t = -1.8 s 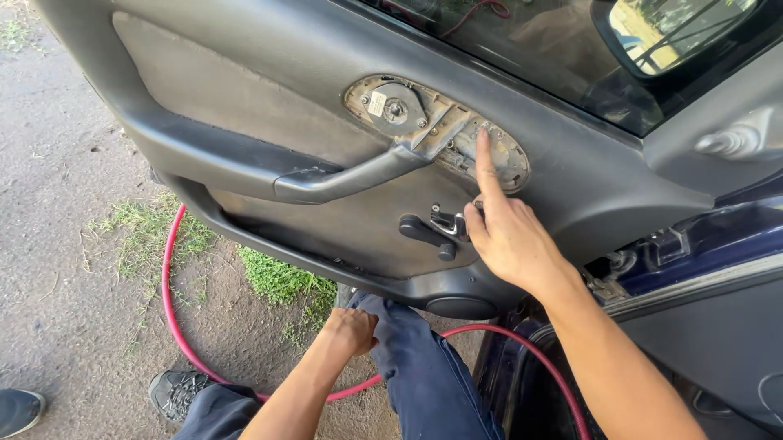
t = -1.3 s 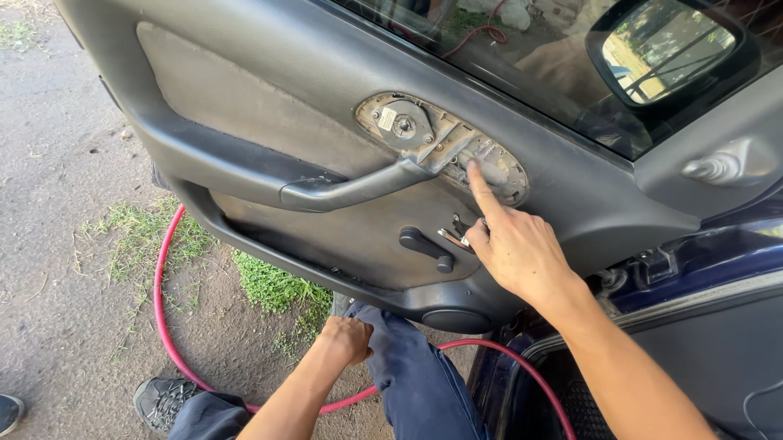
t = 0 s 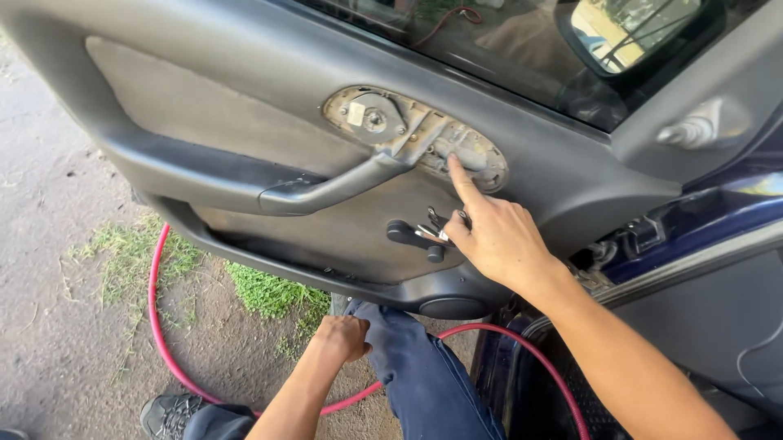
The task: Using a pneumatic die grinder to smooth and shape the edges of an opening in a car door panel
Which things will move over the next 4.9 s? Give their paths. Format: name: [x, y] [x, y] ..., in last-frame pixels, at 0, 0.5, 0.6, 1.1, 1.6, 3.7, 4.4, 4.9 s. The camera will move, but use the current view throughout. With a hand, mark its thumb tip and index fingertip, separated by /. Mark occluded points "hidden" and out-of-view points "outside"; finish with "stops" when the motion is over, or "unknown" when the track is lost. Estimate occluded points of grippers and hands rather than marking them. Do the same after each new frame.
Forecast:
yellow pneumatic die grinder with red hose: hidden hidden hidden hidden outside outside [460, 275] [467, 252]
chrome and black door handle: [437, 229] [455, 258] [479, 293] [587, 434] [559, 425] [567, 373] stops
left hand: [373, 348]/[359, 335] [373, 343]/[366, 332] [371, 344]/[361, 334] [446, 339]/[442, 343] [403, 325]/[389, 319] [409, 333]/[403, 331] [461, 255]/[456, 244] [455, 222]/[452, 221]
right hand: [459, 219]/[452, 154] [478, 249]/[445, 223] [492, 277]/[461, 277] [595, 421]/outside [567, 405]/[564, 413] outside [449, 289]/[456, 256] [444, 279]/[462, 214]

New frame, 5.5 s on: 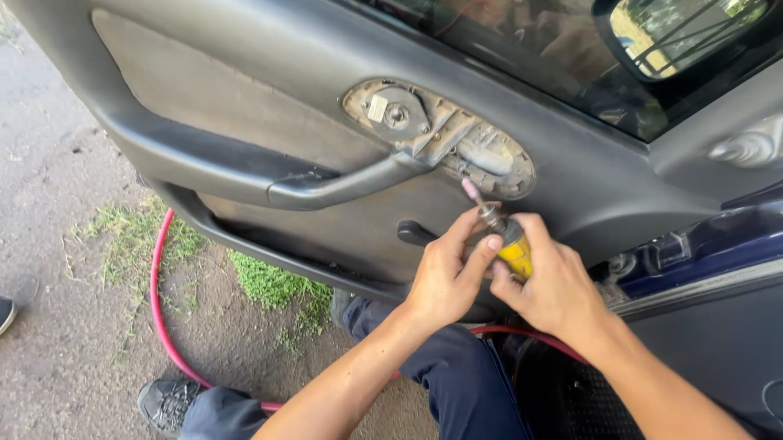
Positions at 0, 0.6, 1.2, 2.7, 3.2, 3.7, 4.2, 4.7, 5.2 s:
yellow pneumatic die grinder with red hose: [510, 244] [516, 225] [511, 216] [518, 220] [517, 220] [527, 226] [526, 224] stops
left hand: [493, 238]/[498, 205] [472, 243]/[467, 200] [504, 277]/[488, 217] [518, 286]/[497, 221] [517, 286]/[497, 220] [526, 294]/[507, 225] stops
right hand: [491, 269]/[506, 222] [511, 248]/[533, 213] [500, 239]/[532, 214] [506, 241]/[540, 221] [504, 239]/[539, 219] [507, 242]/[550, 228] [505, 242]/[548, 222] [498, 236]/[542, 221] [498, 235]/[544, 221]

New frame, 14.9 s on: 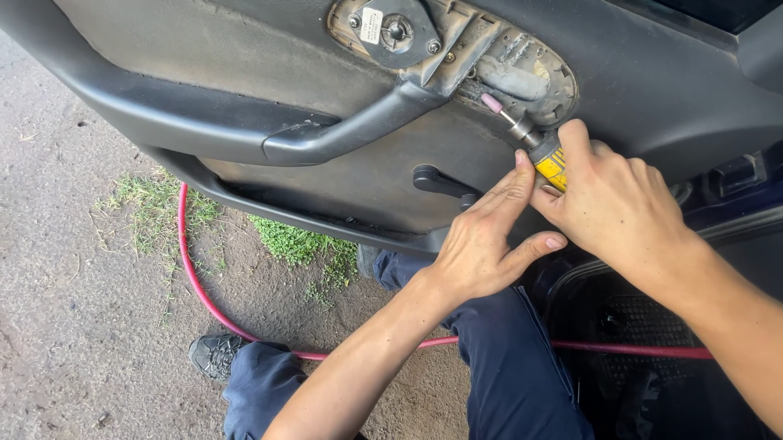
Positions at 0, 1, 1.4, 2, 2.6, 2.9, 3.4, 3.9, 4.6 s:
right hand: [522, 172]/[576, 156] [522, 172]/[580, 156] [523, 174]/[578, 154] [515, 170]/[564, 144] [516, 165]/[575, 152] [515, 168]/[572, 149] [515, 169]/[571, 152] [517, 168]/[576, 150] [522, 171]/[579, 156]

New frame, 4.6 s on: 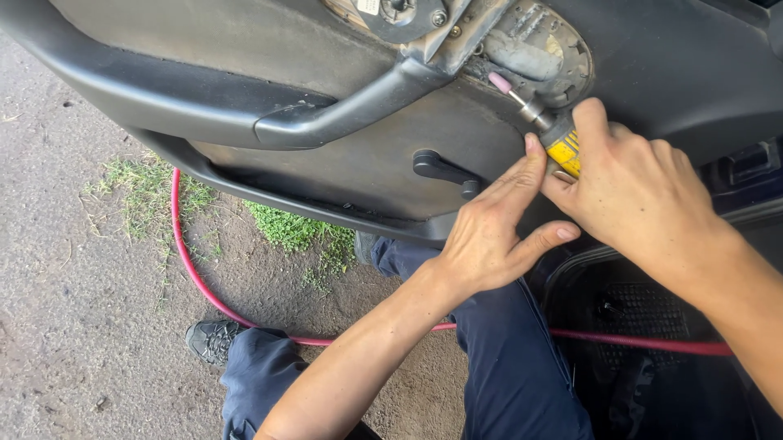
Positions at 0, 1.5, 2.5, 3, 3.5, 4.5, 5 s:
yellow pneumatic die grinder with red hose: [564, 145] [633, 217] [708, 385] [547, 205] [528, 238] [553, 139] [556, 140]
left hand: [567, 234]/[534, 145] [543, 168]/[517, 102] [606, 241]/[577, 241] [536, 167]/[530, 146] [530, 165]/[527, 159] [543, 134]/[560, 135] [550, 139]/[564, 128]
right hand: [531, 157]/[593, 141] [599, 249]/[657, 189] [674, 423]/[668, 345] [523, 222]/[505, 206] [529, 207]/[495, 226] [556, 167]/[581, 134] [569, 171]/[587, 139]

